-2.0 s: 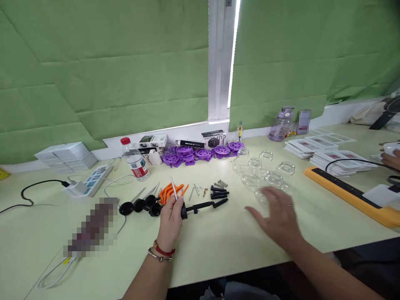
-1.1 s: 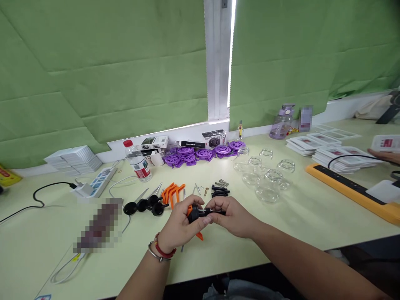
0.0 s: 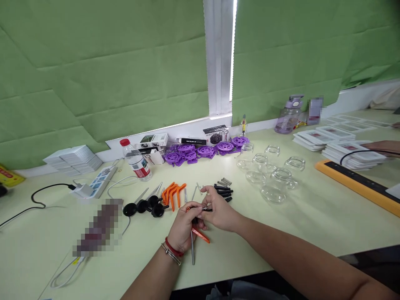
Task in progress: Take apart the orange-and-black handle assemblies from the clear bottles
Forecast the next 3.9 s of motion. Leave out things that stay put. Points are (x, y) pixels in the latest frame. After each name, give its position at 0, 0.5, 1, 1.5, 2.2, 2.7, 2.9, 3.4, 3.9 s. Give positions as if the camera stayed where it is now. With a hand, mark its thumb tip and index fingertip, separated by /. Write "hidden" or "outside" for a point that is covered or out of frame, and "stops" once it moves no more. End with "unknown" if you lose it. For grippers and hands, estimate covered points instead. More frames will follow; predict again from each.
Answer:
black pump cap with metal tube: (194, 217) (192, 212) (196, 208) (196, 207) (197, 206) (197, 207) (197, 207) (196, 207) (188, 219)
black spray nozzle: (208, 209) (205, 204) (205, 203) (205, 201) (204, 201) (206, 201) (207, 201) (209, 201) (204, 214)
orange lever handle: (200, 234) (196, 225) (200, 221) (200, 219) (200, 218) (200, 219) (200, 219) (199, 220) (190, 233)
left hand: (203, 207)/(202, 207) (200, 202)/(198, 203) (203, 199)/(199, 199) (204, 197)/(199, 198) (202, 196)/(198, 196) (203, 198)/(198, 198) (203, 198)/(199, 198) (201, 198)/(198, 199) (198, 209)/(196, 208)
right hand: (198, 213)/(200, 194) (206, 205)/(199, 201) (211, 199)/(203, 202) (212, 199)/(203, 201) (211, 198)/(205, 202) (208, 202)/(203, 200) (206, 203)/(202, 201) (209, 205)/(208, 202) (212, 201)/(210, 204)

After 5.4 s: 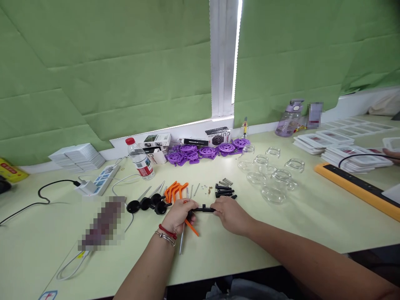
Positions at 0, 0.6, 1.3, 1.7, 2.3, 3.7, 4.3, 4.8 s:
black pump cap with metal tube: (189, 215) (192, 205) (188, 208) hidden hidden hidden hidden (191, 208)
black spray nozzle: (210, 209) (228, 209) (232, 205) (229, 205) stops
orange lever handle: (192, 227) (201, 226) hidden hidden (202, 223) stops
small metal spring: hidden hidden (218, 205) (218, 205) (218, 190) hidden hidden hidden
left hand: (199, 204)/(196, 206) (199, 198)/(195, 195) (213, 207)/(213, 214) (208, 203)/(209, 210) (210, 192)/(214, 199) (206, 190)/(210, 187) (202, 188)/(206, 185) (178, 183)/(182, 181)
right hand: (216, 211)/(216, 217) (235, 209)/(226, 208) (237, 204)/(228, 205) (232, 206)/(229, 203) (219, 195)/(215, 198) (223, 171)/(216, 168) (218, 176)/(213, 179) (225, 173)/(220, 173)

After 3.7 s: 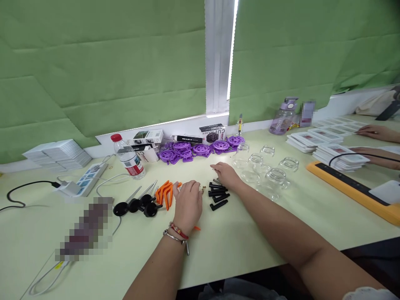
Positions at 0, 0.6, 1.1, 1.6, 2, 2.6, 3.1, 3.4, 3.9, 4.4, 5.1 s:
black pump cap with metal tube: hidden hidden (183, 211) (179, 211) (182, 212) (193, 207) (197, 224) (198, 226) (200, 225) (200, 223) (209, 193)
orange lever handle: (196, 228) (196, 228) (196, 228) (188, 230) (184, 234) (186, 214) (192, 234) (193, 233) (195, 232) (196, 231) (165, 184)
left hand: (199, 191)/(203, 188) (195, 189)/(199, 186) (169, 184)/(173, 182) (184, 215)/(183, 211) (186, 209)/(185, 200) (169, 202)/(171, 205) (188, 208)/(188, 215) (188, 206)/(189, 214) (171, 192)/(174, 193) (181, 202)/(184, 205) (163, 185)/(165, 187)
right hand: (216, 170)/(209, 167) (212, 175)/(206, 178) (219, 172)/(214, 172) (194, 205)/(195, 210) (195, 216)/(189, 209) (202, 215)/(196, 199) (192, 221)/(189, 216) (193, 214)/(192, 216) (195, 214)/(196, 222) (196, 213)/(197, 220) (206, 195)/(209, 183)

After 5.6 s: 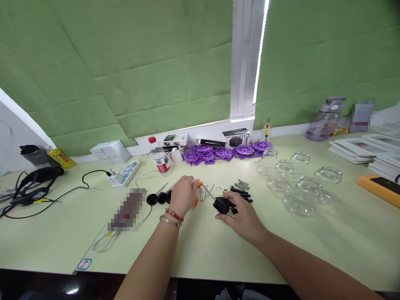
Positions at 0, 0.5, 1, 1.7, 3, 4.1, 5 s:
black pump cap with metal tube: (222, 205) (164, 179) (166, 189) (163, 188) stops
black pump cap with metal tube: (176, 203) (176, 203) (176, 203) (175, 201) (191, 196) (175, 189) (185, 194)
left hand: (198, 180)/(197, 186) (164, 186)/(170, 177) (163, 189)/(169, 183) (177, 200)/(173, 202) (196, 188)/(197, 186) (173, 181)/(176, 181) (191, 184)/(189, 189)
right hand: (218, 214)/(222, 199) (220, 217)/(214, 198) (220, 219)/(212, 205) (217, 238)/(213, 240) (222, 196)/(218, 190) (197, 192)/(199, 193) (225, 196)/(221, 196)

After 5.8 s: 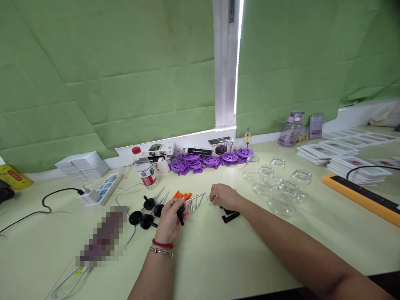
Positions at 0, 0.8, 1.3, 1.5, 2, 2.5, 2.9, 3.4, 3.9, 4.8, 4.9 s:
black pump cap with metal tube: (180, 209) (191, 224) (194, 221) (195, 220) (197, 214) (200, 221) (201, 224) (197, 224) stops
left hand: (185, 198)/(184, 204) (197, 210)/(197, 218) (199, 209)/(197, 216) (200, 208)/(197, 214) (201, 202)/(199, 209) (207, 211)/(204, 216) (205, 205)/(206, 217) (202, 210)/(204, 215) stops
right hand: (214, 201)/(212, 203) (234, 225)/(233, 225) (231, 213)/(226, 212) (230, 210)/(228, 210) (228, 203)/(228, 202) (230, 175)/(230, 176) (203, 213)/(202, 216) (215, 182)/(210, 181) (211, 183)/(208, 181) (224, 175)/(220, 176) (223, 178)/(220, 177)

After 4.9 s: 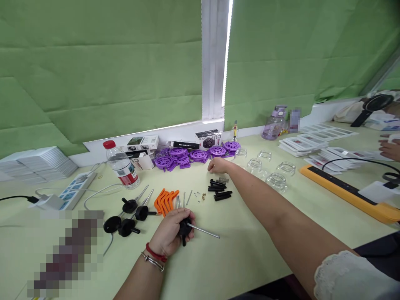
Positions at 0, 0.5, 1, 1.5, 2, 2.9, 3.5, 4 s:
black pump cap with metal tube: (184, 227) (185, 228) (184, 227) (186, 226) (194, 231) (186, 217) (185, 213) (185, 213)
left hand: (191, 210)/(194, 217) (191, 210)/(194, 217) (192, 210)/(193, 217) (191, 208)/(194, 217) (199, 210)/(201, 221) (186, 206)/(192, 203) stops
right hand: (211, 173)/(208, 173) (215, 170)/(209, 170) (220, 177)/(211, 179) (211, 190)/(205, 191) (204, 223)/(196, 225) (213, 212)/(212, 211) (215, 196)/(212, 194) (216, 198)/(213, 196)

